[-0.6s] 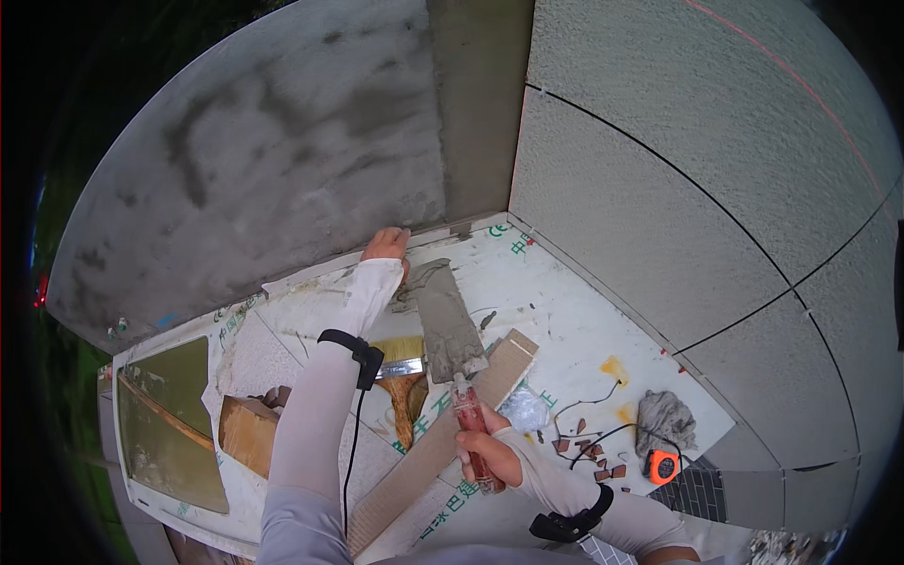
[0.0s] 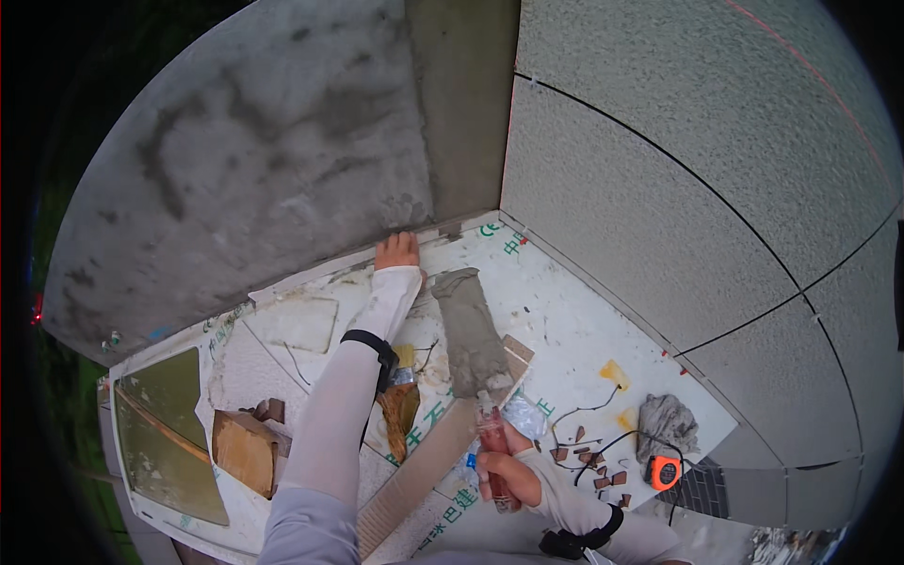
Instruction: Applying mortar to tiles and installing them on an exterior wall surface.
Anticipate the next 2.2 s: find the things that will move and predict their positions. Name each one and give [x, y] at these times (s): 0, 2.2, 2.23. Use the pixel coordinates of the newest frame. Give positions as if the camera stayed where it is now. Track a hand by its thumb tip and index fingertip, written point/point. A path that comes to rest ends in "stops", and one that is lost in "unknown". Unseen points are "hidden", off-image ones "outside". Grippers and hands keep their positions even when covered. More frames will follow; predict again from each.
mortar-covered trowel with red handle: [479, 367] outside outside
left hand: [417, 271]/[411, 237] outside/[605, 551] outside/[598, 560]
right hand: [484, 459]/[475, 429] outside outside

